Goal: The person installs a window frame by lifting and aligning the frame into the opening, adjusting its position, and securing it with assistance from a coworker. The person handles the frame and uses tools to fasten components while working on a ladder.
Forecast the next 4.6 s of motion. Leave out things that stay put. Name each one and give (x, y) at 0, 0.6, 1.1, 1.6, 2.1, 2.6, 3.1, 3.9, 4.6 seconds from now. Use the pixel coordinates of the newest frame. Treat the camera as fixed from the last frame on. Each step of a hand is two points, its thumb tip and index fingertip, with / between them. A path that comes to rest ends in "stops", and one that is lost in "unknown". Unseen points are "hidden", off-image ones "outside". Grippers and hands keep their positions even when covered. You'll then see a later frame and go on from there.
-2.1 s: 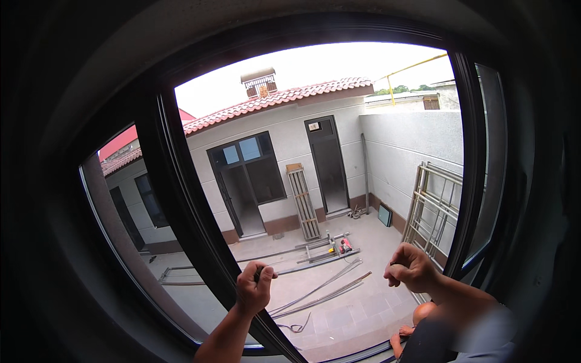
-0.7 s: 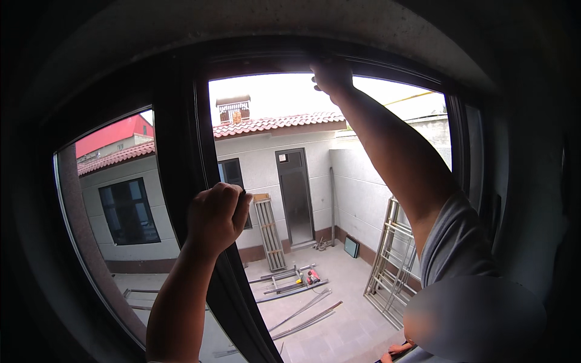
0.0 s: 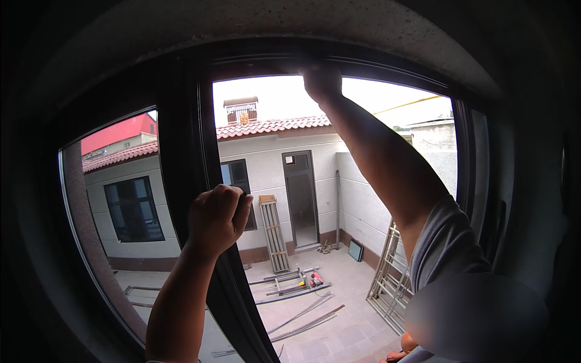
handful of small black plastic clips: (243, 195) (243, 195) (243, 194) (243, 193) (238, 194) (236, 192) (223, 195) hidden hidden
small black plastic clip: hidden hidden hidden hidden hidden hidden (231, 188) (376, 119) (423, 87)
left hand: (251, 199)/(240, 198) (250, 200)/(239, 199) (251, 200)/(240, 199) (250, 198)/(238, 200) (246, 197)/(236, 200) (243, 194)/(233, 197) (235, 193)/(228, 192) (201, 199)/(195, 201) (174, 212)/(173, 212)
right hand: (298, 68)/(303, 67) (301, 64)/(307, 69) (301, 67)/(312, 73) (303, 69)/(312, 74) (295, 68)/(298, 75) (285, 89)/(285, 101) (235, 193)/(231, 187) (382, 117)/(378, 122) (427, 86)/(430, 88)

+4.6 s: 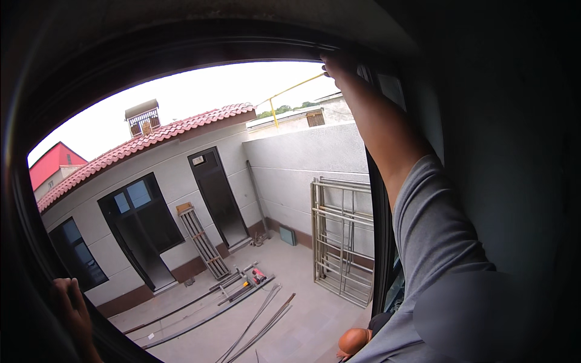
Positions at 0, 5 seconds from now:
right hand: (327, 53)/(331, 55) (317, 47)/(319, 54)

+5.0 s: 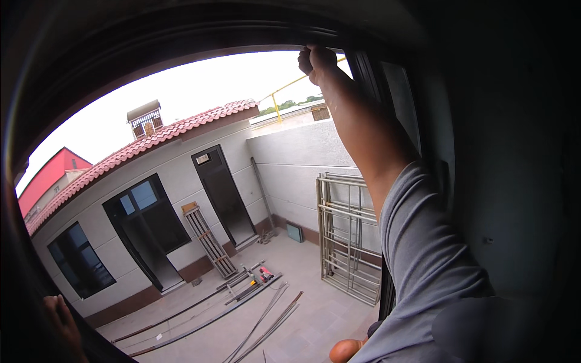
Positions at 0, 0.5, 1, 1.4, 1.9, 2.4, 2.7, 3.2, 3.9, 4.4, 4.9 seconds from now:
handful of small black plastic clips: hidden (70, 313) (112, 328) hidden hidden hidden hidden hidden hidden hidden (87, 303)
small black plastic clip: hidden hidden hidden hidden hidden outside (165, 312) (78, 229) (70, 217) hidden hidden
right hand: (307, 42)/(309, 49) (252, 231)/(260, 230) (245, 352)/(234, 340) outside outside/(226, 358) outside/(236, 361) (166, 308)/(160, 292) (74, 228)/(77, 221) (68, 216)/(75, 218) (68, 226)/(76, 228) (98, 284)/(97, 280)

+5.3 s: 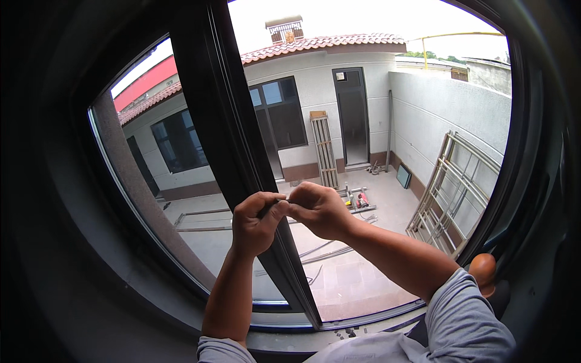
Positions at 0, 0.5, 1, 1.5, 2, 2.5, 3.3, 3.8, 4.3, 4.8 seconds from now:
handful of small black plastic clips: (267, 207) hidden hidden hidden (241, 167) (284, 261) (320, 326) (325, 317) (329, 316) hidden
small black plastic clip: (281, 200) (294, 242) hidden hidden hidden hidden hidden hidden hidden hidden
small black plastic clip: hidden hidden hidden hidden hidden hidden hidden (335, 307) (333, 307) (401, 200)
left hand: (285, 203)/(284, 200) (265, 155)/(260, 158) (266, 156)/(259, 159) (262, 159)/(256, 160) (262, 150)/(254, 147) (262, 195)/(260, 201) (321, 311)/(325, 322) (327, 306)/(334, 310) (331, 310)/(338, 311) (275, 232)/(276, 242)
right hand: (284, 208)/(291, 206) (292, 249)/(293, 250) (296, 245)/(299, 247) (294, 242)/(294, 239) (292, 239)/(293, 239) (289, 235)/(296, 236) (324, 327)/(331, 327) (335, 314)/(337, 311) (336, 307)/(338, 308) (412, 194)/(411, 198)

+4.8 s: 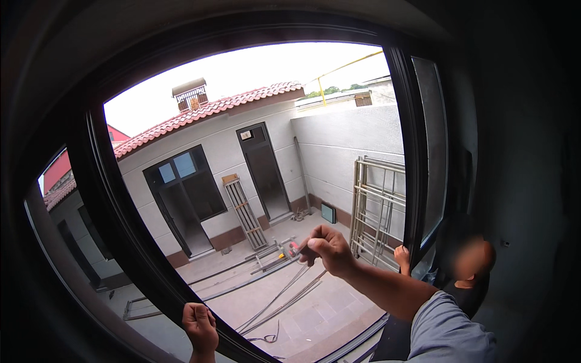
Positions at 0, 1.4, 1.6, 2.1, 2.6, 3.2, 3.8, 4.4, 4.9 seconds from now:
handful of small black plastic clips: hidden (163, 246) (163, 247) (162, 247) (164, 247) (162, 248) (174, 245) (177, 235) (147, 250)
left hand: (199, 304)/(204, 313) (168, 245)/(161, 246) (168, 246)/(160, 247) (169, 244)/(160, 245) (170, 245)/(162, 247) (168, 246)/(160, 246) (185, 243)/(172, 246) (182, 235)/(172, 238) (151, 245)/(145, 245)
right hand: (311, 239)/(311, 243) (302, 34)/(305, 35) (305, 32)/(307, 34) (300, 33)/(296, 38) (313, 31)/(306, 34) (309, 31)/(304, 32) (225, 52)/(225, 50) (206, 82)/(208, 82) (350, 54)/(358, 37)

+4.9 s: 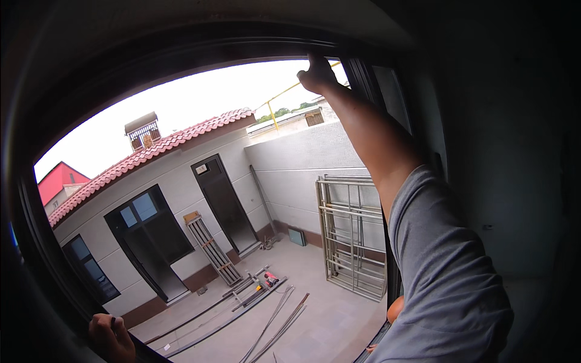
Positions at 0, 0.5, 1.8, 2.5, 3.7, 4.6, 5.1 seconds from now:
handful of small black plastic clips: (113, 323) hidden hidden hidden (95, 336) (87, 336) hidden
left hand: (116, 317)/(109, 318) (97, 320)/(92, 320) unknown

